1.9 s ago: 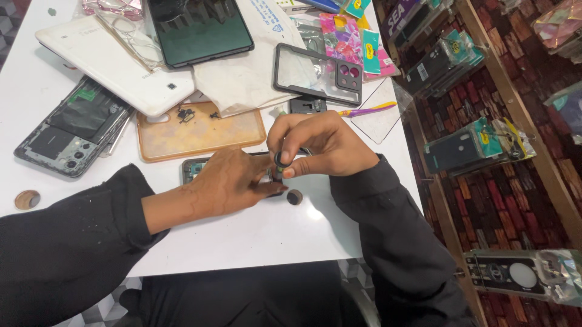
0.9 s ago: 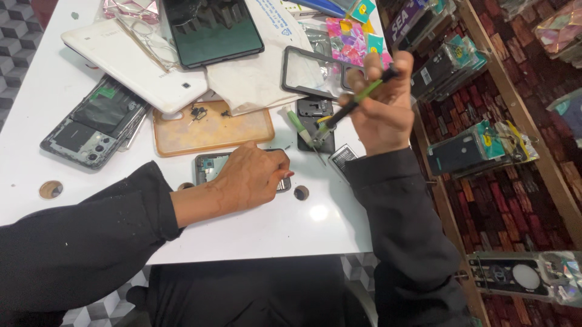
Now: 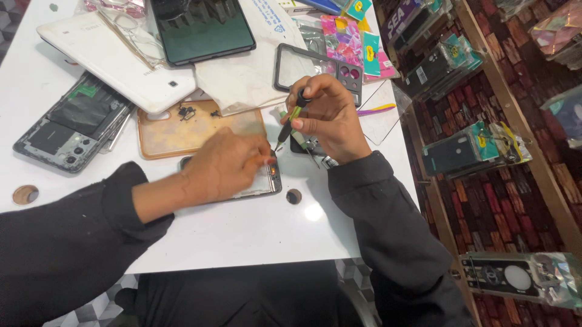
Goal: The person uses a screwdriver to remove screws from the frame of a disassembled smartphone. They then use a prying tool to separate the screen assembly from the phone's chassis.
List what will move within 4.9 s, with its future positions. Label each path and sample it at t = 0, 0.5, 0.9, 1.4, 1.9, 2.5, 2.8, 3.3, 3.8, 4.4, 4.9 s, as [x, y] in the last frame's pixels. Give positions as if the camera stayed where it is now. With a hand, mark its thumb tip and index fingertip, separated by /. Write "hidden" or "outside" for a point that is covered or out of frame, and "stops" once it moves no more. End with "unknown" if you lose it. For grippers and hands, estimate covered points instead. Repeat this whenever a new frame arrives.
black and green screwdriver: [291, 121] [288, 121] [286, 123] [284, 131] [277, 138] [275, 138] [274, 139] [274, 138] [268, 142] [275, 151] [269, 154]
left hand: [266, 156]/[263, 158] [213, 121]/[206, 123] [206, 117]/[206, 120] [246, 194]/[249, 168] [242, 213]/[241, 196] [243, 210]/[242, 193] [242, 210]/[243, 193] [241, 210]/[243, 194] [241, 210]/[241, 193] [247, 201]/[256, 167] [267, 179]/[271, 174]
right hand: [292, 125]/[309, 98] [290, 126]/[307, 97] [289, 128]/[306, 99] [287, 137]/[304, 104] [278, 145]/[291, 118] [278, 145]/[289, 118] [276, 145]/[288, 117] [276, 145]/[289, 118] [273, 149]/[283, 120] [277, 157]/[289, 139] [340, 142]/[331, 80]

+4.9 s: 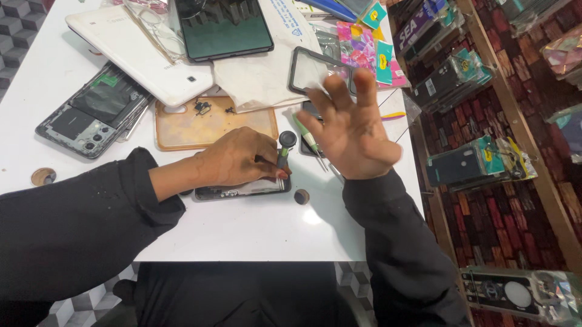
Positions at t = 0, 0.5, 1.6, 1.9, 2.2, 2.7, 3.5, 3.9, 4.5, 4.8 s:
black and green screwdriver: [284, 154] [286, 150] [283, 151] [282, 153] [282, 151] [287, 146] [276, 142] [274, 145] [270, 148] [274, 150]
left hand: [280, 178]/[284, 174] [279, 176]/[282, 171] [278, 179]/[282, 174] [276, 180]/[280, 175] [275, 178]/[274, 169] [276, 187]/[268, 167] [257, 199]/[255, 169] [252, 199]/[252, 168] [250, 201]/[259, 171] [249, 197]/[254, 171]
right hand: [361, 146]/[357, 86] [345, 200]/[315, 190] outside outside [264, 177]/[261, 147] [283, 155]/[294, 117] [275, 158]/[278, 122] [271, 158]/[280, 120] [275, 161]/[276, 126] [281, 154]/[283, 131]

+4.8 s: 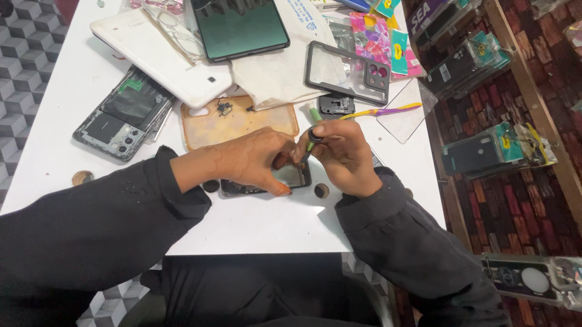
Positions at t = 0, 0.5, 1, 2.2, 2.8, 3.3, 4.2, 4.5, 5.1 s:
black and green screwdriver: [308, 150] [309, 146] [307, 146] [308, 142] [354, 118] [321, 132] [319, 141] [316, 141] [311, 142]
left hand: [283, 193]/[285, 168] [283, 195]/[287, 170] [295, 175]/[291, 165] [288, 170]/[302, 130] [292, 167]/[296, 160] [284, 173]/[295, 158] [293, 186]/[300, 154] [294, 187]/[297, 156] [291, 187]/[291, 168]
right hand: [313, 153]/[319, 132] [311, 152]/[324, 121] [308, 153]/[321, 126] [311, 150]/[315, 125] [346, 123]/[378, 94] [328, 136]/[334, 113] [322, 142]/[334, 118] [319, 142]/[331, 120] [314, 145]/[321, 121]

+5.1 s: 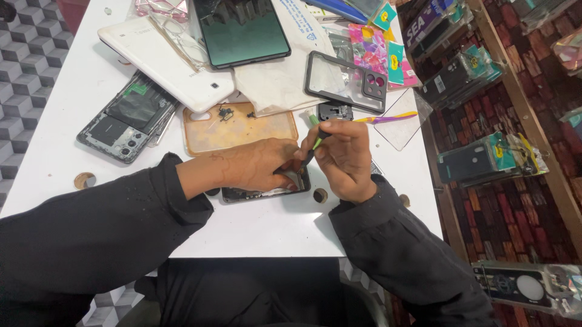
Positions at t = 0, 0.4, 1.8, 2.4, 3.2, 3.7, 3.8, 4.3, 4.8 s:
black and green screwdriver: [314, 146] [308, 150] [340, 133] [327, 134] [320, 136] [328, 137] [326, 133] [314, 139] [312, 139]
disassembled smartphone frame: [266, 178] [265, 179] [265, 175] [270, 174] [284, 175] stops
left hand: [293, 190]/[293, 172] [296, 176]/[297, 168] [284, 175]/[295, 161] [282, 151]/[293, 139] [255, 122]/[276, 99] [260, 137]/[253, 123] [266, 160]/[252, 138] [262, 199]/[249, 167] [262, 199]/[249, 168]
right hand: [316, 149]/[324, 126] [307, 155]/[314, 134] [344, 135]/[362, 114] [333, 131]/[343, 111] [323, 136]/[337, 118] [329, 133]/[342, 115] [329, 133]/[348, 116] [316, 138]/[340, 125] [315, 136]/[338, 124]

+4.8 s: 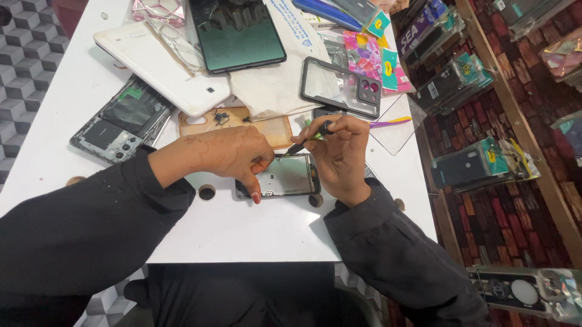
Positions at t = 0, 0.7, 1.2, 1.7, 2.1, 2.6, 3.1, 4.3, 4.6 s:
black and green screwdriver: [305, 143] [302, 140] [298, 148] [292, 143] [291, 138] [292, 137] [291, 137] [287, 130] [296, 136]
disassembled smartphone frame: [276, 176] [275, 178] [270, 180] [266, 181] [266, 180] [266, 180] [269, 179] [277, 176] [276, 174]
left hand: [256, 203]/[242, 172] [255, 203]/[241, 172] [254, 205]/[240, 175] [251, 204]/[237, 174] [251, 204]/[239, 173] [250, 204]/[236, 173] [252, 203]/[237, 172] [283, 157]/[293, 141] [287, 159]/[288, 146]
right hand: [308, 140]/[330, 128] [301, 144]/[325, 124] [307, 146]/[323, 134] [298, 149]/[312, 125] [292, 145]/[312, 118] [294, 148]/[311, 118] [295, 151]/[311, 117] [298, 140]/[315, 111] [293, 147]/[311, 112]

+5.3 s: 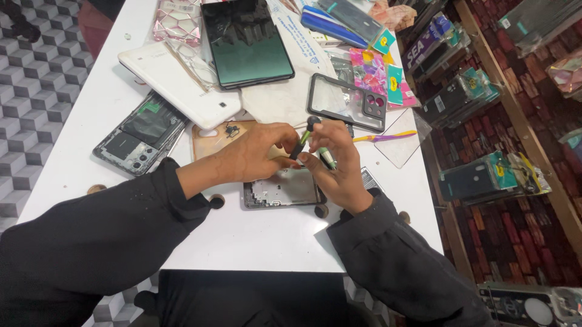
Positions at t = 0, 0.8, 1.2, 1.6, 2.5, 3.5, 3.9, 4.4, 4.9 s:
black and green screwdriver: [303, 142] [309, 152] [309, 149] [307, 150] [306, 159] [305, 164] [306, 159] [306, 154] [308, 153]
disassembled smartphone frame: [284, 186] [284, 186] [284, 186] [281, 187] [281, 189] [282, 197] [282, 205] stops
left hand: [291, 165]/[292, 154] [295, 169]/[300, 162] [280, 160]/[301, 161] [293, 172]/[293, 163] [290, 174]/[288, 168] [296, 187]/[284, 176] [300, 194]/[287, 176] [297, 190]/[282, 160] [293, 186]/[284, 156]
right hand: [303, 157]/[317, 126] [308, 158]/[330, 139] [316, 150]/[331, 132] [307, 154]/[327, 133] [308, 158]/[326, 144] [309, 162]/[323, 152] [302, 165]/[321, 138] [301, 166]/[320, 134] [304, 162]/[326, 126]

